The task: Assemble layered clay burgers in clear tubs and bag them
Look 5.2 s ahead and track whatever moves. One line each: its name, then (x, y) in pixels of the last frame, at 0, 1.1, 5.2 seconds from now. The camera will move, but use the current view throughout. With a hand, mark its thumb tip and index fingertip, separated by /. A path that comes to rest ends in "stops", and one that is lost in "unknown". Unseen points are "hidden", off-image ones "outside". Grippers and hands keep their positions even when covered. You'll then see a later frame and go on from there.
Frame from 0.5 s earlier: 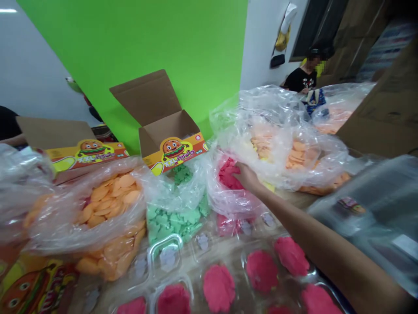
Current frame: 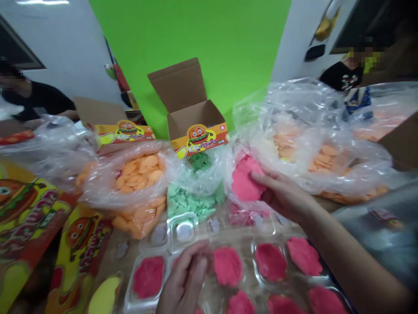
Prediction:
pink clay slice: (247, 179) (174, 288) outside
right hand: (250, 174)/(244, 177) (195, 289)/(197, 274) unknown

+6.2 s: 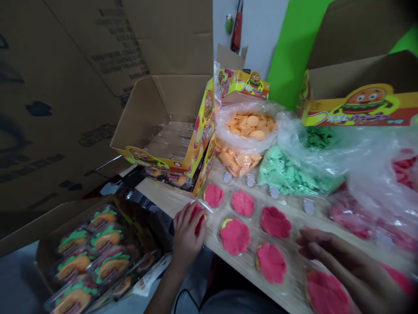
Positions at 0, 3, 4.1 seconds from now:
left hand: (202, 221)/(206, 211) (239, 203)/(241, 196) (280, 234)/(289, 222)

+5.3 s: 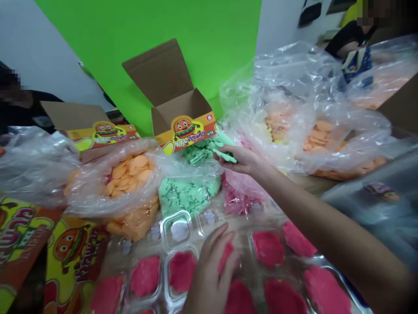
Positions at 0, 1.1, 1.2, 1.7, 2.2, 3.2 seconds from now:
green clay lettuce leaf: hidden (171, 264) (168, 270) (179, 273) stops
green clay lettuce leaf: hidden hidden hidden (216, 262) (205, 240) (227, 260)
green clay lettuce leaf: hidden hidden hidden hidden (219, 267) (185, 307)
green clay lettuce leaf: (223, 147) (214, 304) (222, 297) (220, 313) (247, 300) (246, 297)
left hand: (232, 254)/(234, 235) (157, 271)/(157, 262) (157, 275)/(157, 261) (193, 283)/(196, 259) (195, 256)/(198, 248) (185, 304)/(186, 290)
right hand: (218, 152)/(216, 149) (208, 278)/(203, 260) (215, 268)/(214, 250) (213, 269)/(214, 272) (238, 265)/(235, 254) (238, 259)/(234, 246)

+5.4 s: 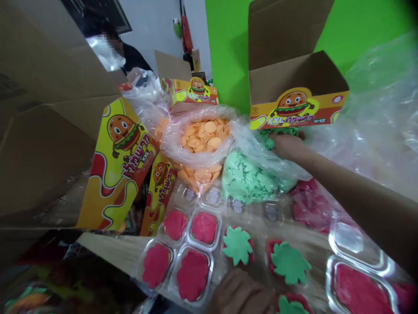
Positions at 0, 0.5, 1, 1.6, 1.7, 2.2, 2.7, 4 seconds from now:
green clay lettuce leaf: hidden hidden hidden (214, 216) (189, 209) (203, 230) stops
green clay lettuce leaves: hidden hidden (313, 141) (285, 223) (291, 229) (254, 262) (246, 298) (220, 279)
left hand: (272, 306)/(272, 296) (262, 306)/(261, 297) unknown
right hand: (269, 146)/(270, 139) (279, 141)/(279, 139) (316, 147)/(312, 140) (281, 241)/(276, 227) (286, 245)/(278, 228) (258, 274)/(243, 273) (241, 275)/(230, 297) unknown

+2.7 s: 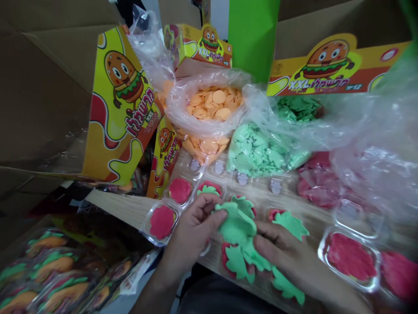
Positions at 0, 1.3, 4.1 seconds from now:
green clay lettuce leaf: (234, 222) hidden (206, 214)
green clay lettuce leaves: (252, 248) (226, 233) (181, 183)
left hand: (221, 209)/(218, 204) (222, 236)/(229, 227) (176, 186)/(178, 178)

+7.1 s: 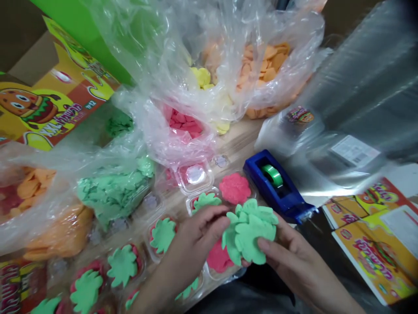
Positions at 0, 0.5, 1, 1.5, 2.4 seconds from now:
green clay lettuce leaf: (233, 235) (233, 212) (237, 189) stops
green clay lettuce leaves: (255, 231) (266, 234) (275, 239) (279, 237) (256, 227)
left hand: (224, 217)/(231, 213) (225, 210)/(231, 203) (247, 214)/(254, 206) (210, 250)/(212, 248) (238, 257)/(247, 244)
right hand: (260, 237)/(250, 210) (269, 234)/(261, 218) (280, 241)/(270, 223) (291, 246)/(287, 217) (266, 253)/(256, 239)

